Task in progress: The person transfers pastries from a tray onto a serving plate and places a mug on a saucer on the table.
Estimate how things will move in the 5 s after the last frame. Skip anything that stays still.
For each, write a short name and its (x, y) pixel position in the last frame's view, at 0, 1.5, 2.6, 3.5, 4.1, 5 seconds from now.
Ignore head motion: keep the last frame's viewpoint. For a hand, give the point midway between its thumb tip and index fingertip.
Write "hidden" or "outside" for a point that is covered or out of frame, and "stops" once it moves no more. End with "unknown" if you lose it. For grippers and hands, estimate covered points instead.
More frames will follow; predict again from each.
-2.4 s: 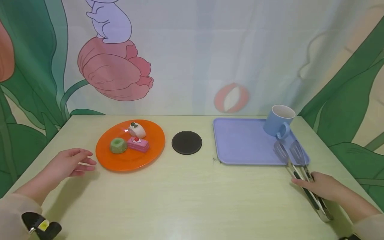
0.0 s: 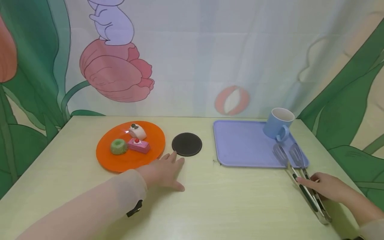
right hand: (295, 177) (291, 139) (282, 129) (279, 128) (277, 129) (277, 133)

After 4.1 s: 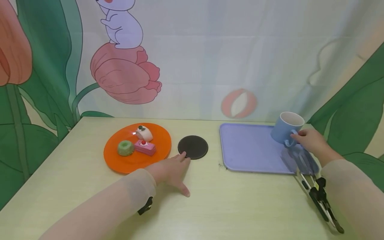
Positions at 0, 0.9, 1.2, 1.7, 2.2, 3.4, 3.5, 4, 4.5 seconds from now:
light blue mug: (287, 128) (288, 128) (288, 128) (288, 126) (288, 124) (281, 121) (279, 121) (275, 122) (273, 123)
right hand: (286, 133) (286, 137) (286, 137) (286, 135) (288, 131) (281, 128) (281, 129) (276, 130) (276, 131)

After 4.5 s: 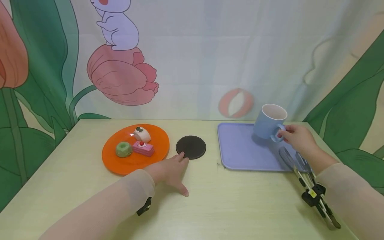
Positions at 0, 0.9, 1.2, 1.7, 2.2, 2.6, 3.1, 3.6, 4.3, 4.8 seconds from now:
light blue mug: (270, 121) (263, 123) (260, 123) (256, 125) (253, 123) (249, 124) (247, 125) (244, 126) (240, 128) (235, 128)
right hand: (272, 129) (266, 131) (264, 131) (259, 133) (257, 132) (255, 134) (252, 134) (251, 135) (247, 136) (243, 137)

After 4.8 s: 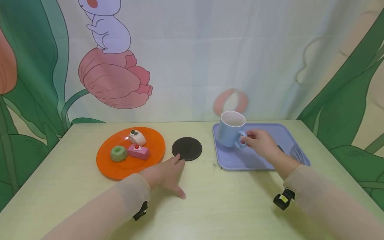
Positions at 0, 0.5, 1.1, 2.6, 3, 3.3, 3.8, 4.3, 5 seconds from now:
light blue mug: (230, 129) (226, 129) (219, 130) (203, 134) (198, 135) (195, 135) (190, 137) (188, 138) (187, 138)
right hand: (238, 137) (234, 136) (227, 137) (212, 140) (208, 141) (205, 141) (200, 142) (198, 143) (197, 144)

